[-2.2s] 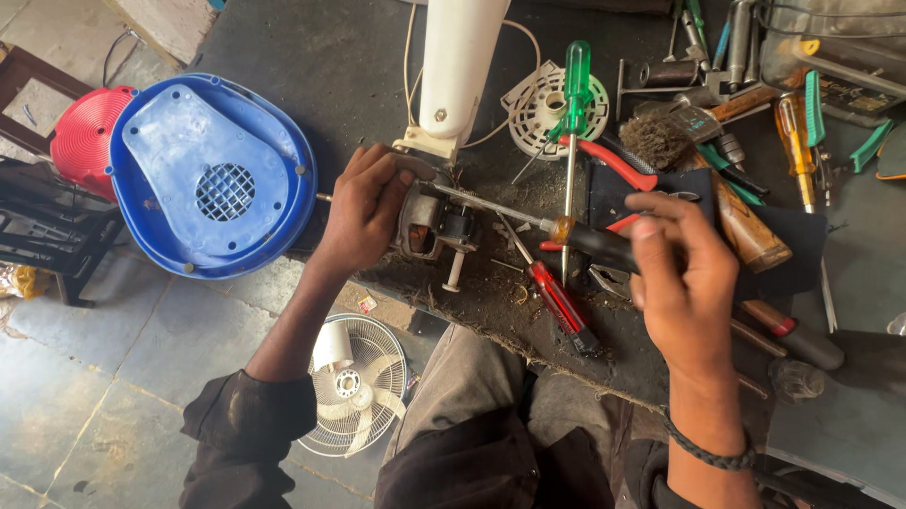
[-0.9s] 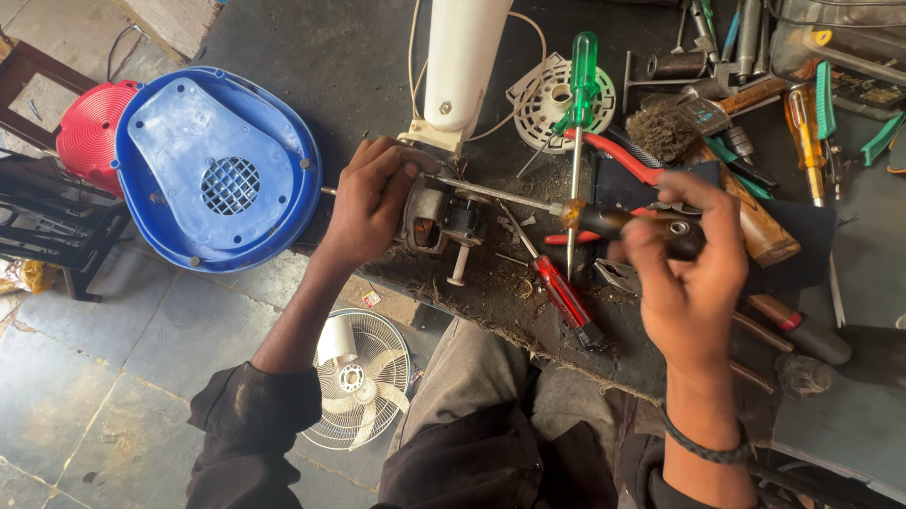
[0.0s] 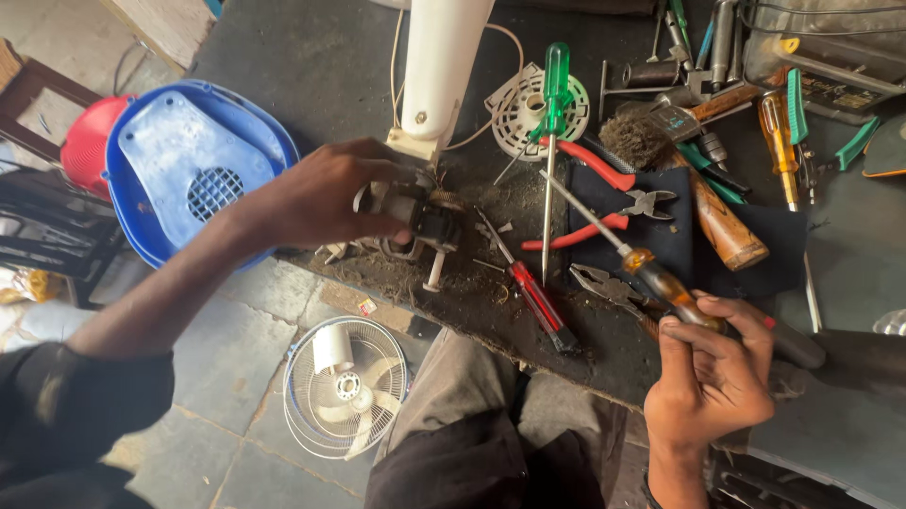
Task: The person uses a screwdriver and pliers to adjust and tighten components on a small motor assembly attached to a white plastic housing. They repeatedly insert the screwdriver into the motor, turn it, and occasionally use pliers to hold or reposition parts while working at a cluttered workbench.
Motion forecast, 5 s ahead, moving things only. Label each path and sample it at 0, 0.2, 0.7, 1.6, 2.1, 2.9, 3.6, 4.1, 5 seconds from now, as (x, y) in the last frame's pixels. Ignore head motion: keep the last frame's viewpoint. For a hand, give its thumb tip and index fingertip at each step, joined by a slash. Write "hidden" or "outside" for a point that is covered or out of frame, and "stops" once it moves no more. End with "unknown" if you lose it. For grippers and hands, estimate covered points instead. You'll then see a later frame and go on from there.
black and amber handled screwdriver: (637, 262) (630, 270) (627, 274) (619, 277) (618, 280) (523, 292) (521, 289) (526, 290) (525, 313)
left hand: (409, 233)/(418, 187) (404, 235)/(396, 192) (405, 238)/(409, 195) (492, 235)/(510, 236) (423, 196)/(413, 177) (387, 173)/(406, 180) (385, 176)/(405, 181) (369, 184)/(401, 178) (360, 185)/(399, 178)
right hand: (665, 327)/(672, 328) (662, 327)/(668, 330) (657, 330)/(663, 335) (650, 329)/(656, 333) (656, 325)/(682, 315) (573, 321)/(596, 296) (570, 315)/(594, 294) (576, 315)/(602, 300) (531, 329)/(532, 305)

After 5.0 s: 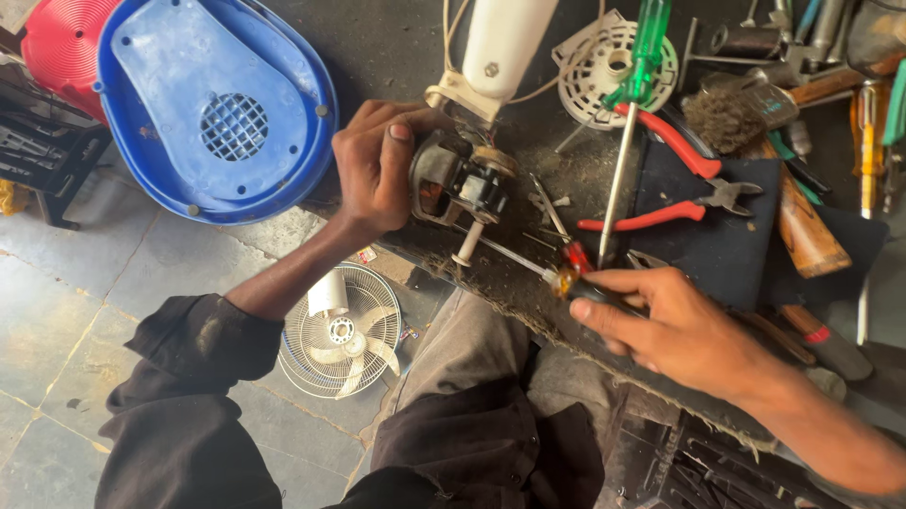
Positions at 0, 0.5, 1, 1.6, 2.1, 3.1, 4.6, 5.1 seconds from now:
black and amber handled screwdriver: (565, 283) (563, 269) (562, 277) (566, 264) (561, 267) (564, 262) stops
left hand: (405, 122)/(443, 116) (409, 125)/(452, 125) (406, 131)/(450, 128) (390, 111)/(434, 110) (376, 109)/(429, 110) (375, 111)/(428, 110) (373, 104)/(426, 101) (376, 111)/(430, 108)
right hand: (572, 301)/(571, 274) (564, 285)/(575, 268) (569, 306)/(582, 275) (577, 287)/(598, 263) (586, 298)/(605, 268) (613, 283)/(630, 268) (631, 306)/(649, 259) (645, 281)/(646, 247)

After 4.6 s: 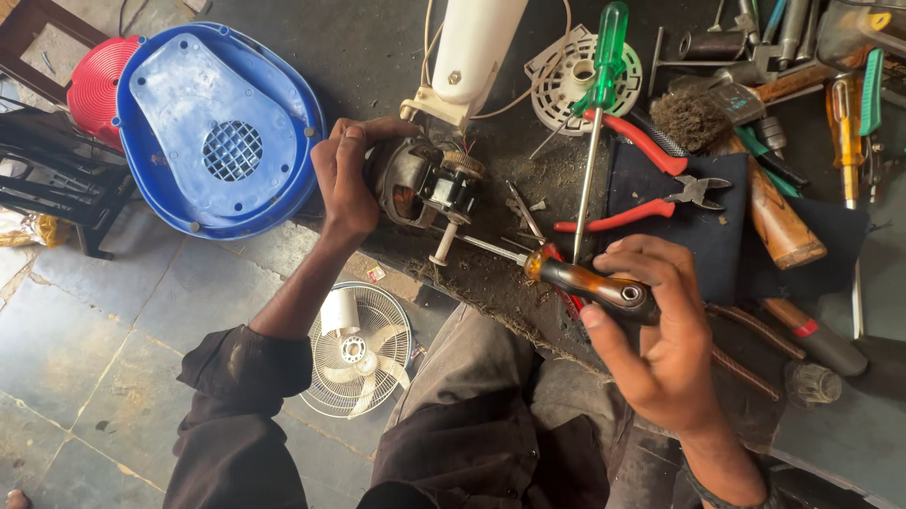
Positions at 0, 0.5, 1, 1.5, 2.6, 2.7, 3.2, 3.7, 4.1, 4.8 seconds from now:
right hand: (594, 304)/(609, 259) (613, 282)/(612, 249) (613, 288)/(616, 252) (602, 292)/(616, 255) (636, 288)/(619, 275) (631, 285)/(614, 272) (630, 286)/(611, 274) stops

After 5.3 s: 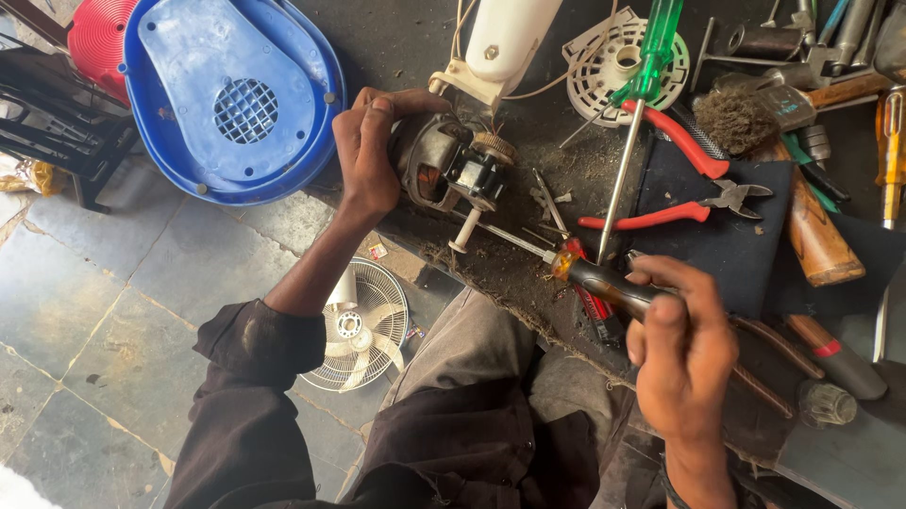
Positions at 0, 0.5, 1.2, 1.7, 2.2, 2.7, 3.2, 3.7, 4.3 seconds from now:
right hand: (644, 293)/(641, 269) (619, 308)/(655, 252) (661, 295)/(660, 263) (645, 280)/(652, 255) (645, 298)/(651, 271) (629, 304)/(654, 267) (638, 301)/(644, 279) (641, 302)/(639, 281) (630, 313)/(646, 280)

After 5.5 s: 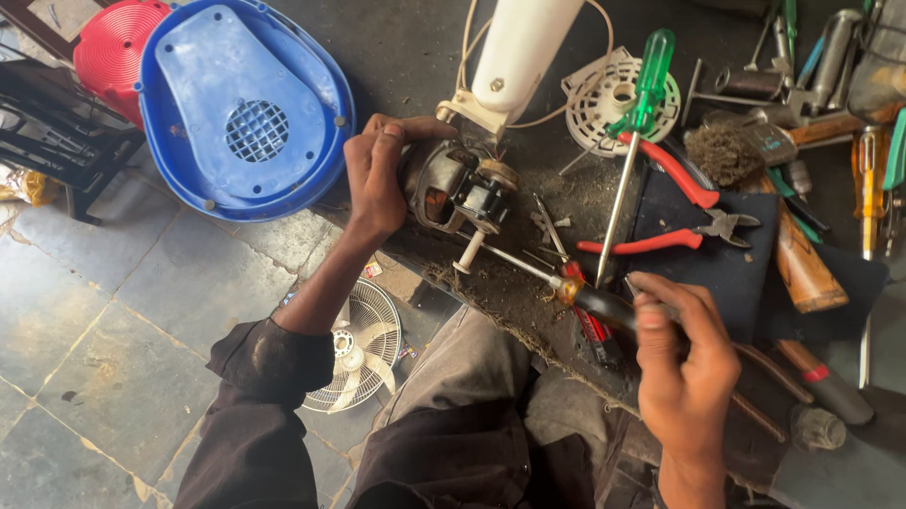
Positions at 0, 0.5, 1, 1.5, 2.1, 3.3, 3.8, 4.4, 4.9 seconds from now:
black and amber handled screwdriver: (569, 290) (571, 286) (573, 284) (576, 279) (574, 293) (569, 290) (578, 291) (561, 298) (651, 231)
right hand: (629, 308)/(638, 277) (616, 335)/(647, 293) (635, 315)/(648, 285) (640, 330)/(641, 310) (642, 321)/(635, 311) (623, 341)/(652, 307) (642, 326)/(655, 298) (611, 318)/(626, 305) (667, 265)/(676, 258)

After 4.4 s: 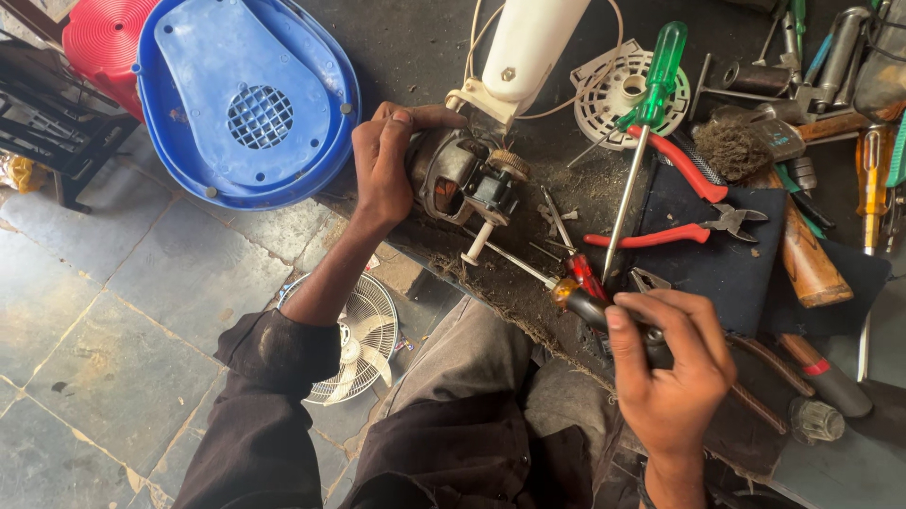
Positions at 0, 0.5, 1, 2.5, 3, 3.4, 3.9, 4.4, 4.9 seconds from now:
black and amber handled screwdriver: (565, 291) (655, 225) (604, 262) (604, 262) (604, 262) (604, 262) (604, 262) (602, 256) (629, 262)
left hand: (403, 113)/(456, 119) (401, 114)/(457, 119) (396, 110)/(453, 116) (394, 114)/(449, 118) (394, 112)/(450, 116) (394, 110)/(448, 118) (396, 115)/(448, 119) (406, 107)/(453, 118) (481, 110)/(451, 70)
right hand: (616, 311)/(631, 298) (673, 258)/(682, 251) (484, 260)/(488, 245) (456, 235)/(484, 237) (453, 234)/(478, 227) (469, 233)/(479, 228) (519, 256)/(542, 231) (602, 283)/(631, 273) (622, 292)/(654, 284)

